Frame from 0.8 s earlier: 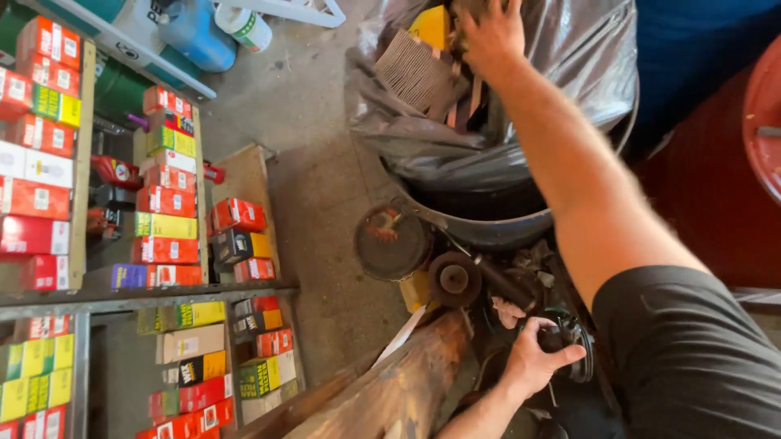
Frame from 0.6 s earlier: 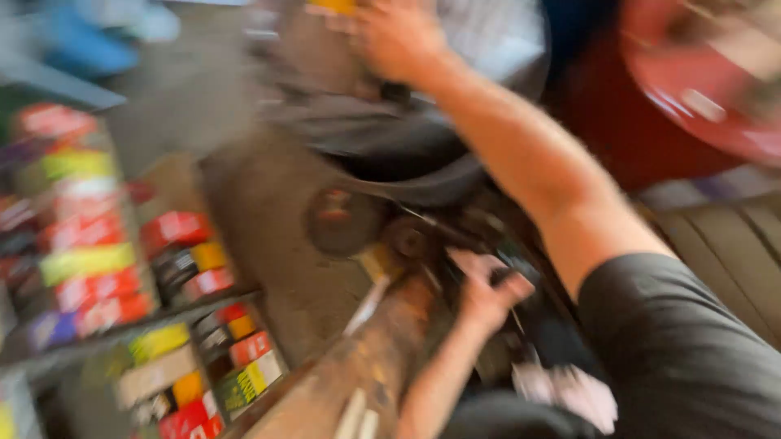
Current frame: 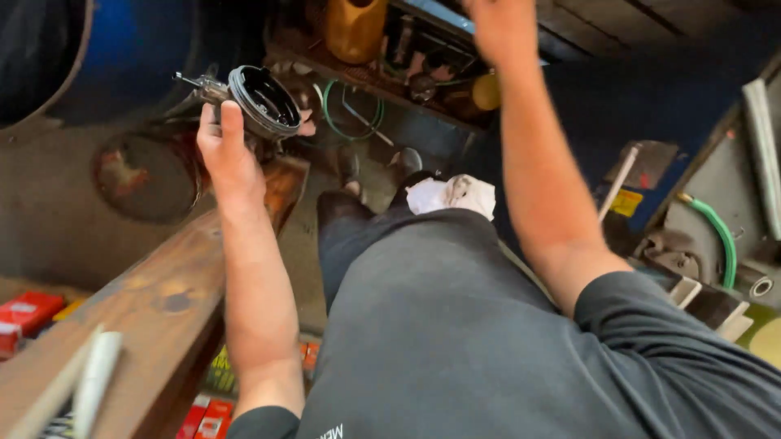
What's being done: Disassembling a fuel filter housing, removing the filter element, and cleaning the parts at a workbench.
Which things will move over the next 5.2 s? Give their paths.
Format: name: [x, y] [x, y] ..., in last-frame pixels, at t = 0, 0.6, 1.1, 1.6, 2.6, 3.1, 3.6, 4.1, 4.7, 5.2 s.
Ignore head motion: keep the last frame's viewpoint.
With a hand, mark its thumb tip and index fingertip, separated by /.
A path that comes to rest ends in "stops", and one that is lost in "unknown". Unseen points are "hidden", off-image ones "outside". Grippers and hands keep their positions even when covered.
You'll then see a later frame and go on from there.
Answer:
black round fuel filter housing: [260, 104] [486, 167] [592, 307] [699, 413] outside stops
white cloth rag: [451, 196] [495, 284] [472, 331] [481, 380] [595, 386] [756, 372] outside [737, 401] [737, 393] [774, 389]
left hand: [233, 93]/[213, 92] [470, 142]/[481, 141] [592, 372]/[619, 273] outside/[722, 402] outside outside outside outside outside outside
right hand: [474, 23]/[475, 26] [498, 288]/[494, 286] [523, 367]/[513, 378] [551, 421]/[536, 418] [677, 429]/[664, 428] outside outside outside outside outside

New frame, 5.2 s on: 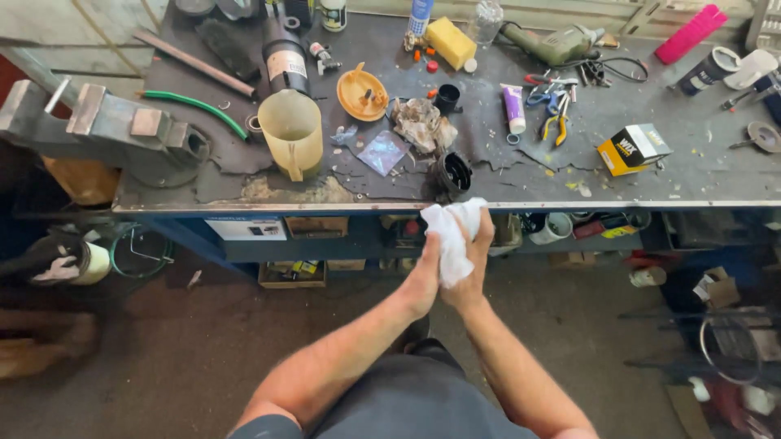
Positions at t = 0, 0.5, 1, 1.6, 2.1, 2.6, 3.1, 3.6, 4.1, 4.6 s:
white cloth rag: [451, 237] [409, 192] [375, 260] [374, 255] [364, 252] [361, 230] [377, 264] [387, 235] [453, 238] [544, 199]
left hand: [440, 226]/[455, 210] [453, 279]/[435, 216] [391, 246]/[374, 254] [344, 244]/[385, 253] [383, 273]/[366, 243] [364, 230]/[355, 233] [335, 249]/[392, 236] [379, 215]/[388, 192] [381, 291]/[415, 285] [303, 332]/[288, 325]
right hand: [437, 255]/[444, 220] [468, 202]/[402, 198] [367, 251]/[365, 254] [382, 254]/[386, 258] [389, 230]/[341, 240] [377, 263]/[347, 244] [370, 242]/[360, 233] [417, 247]/[370, 231] [464, 231]/[454, 247] [555, 195]/[548, 215]

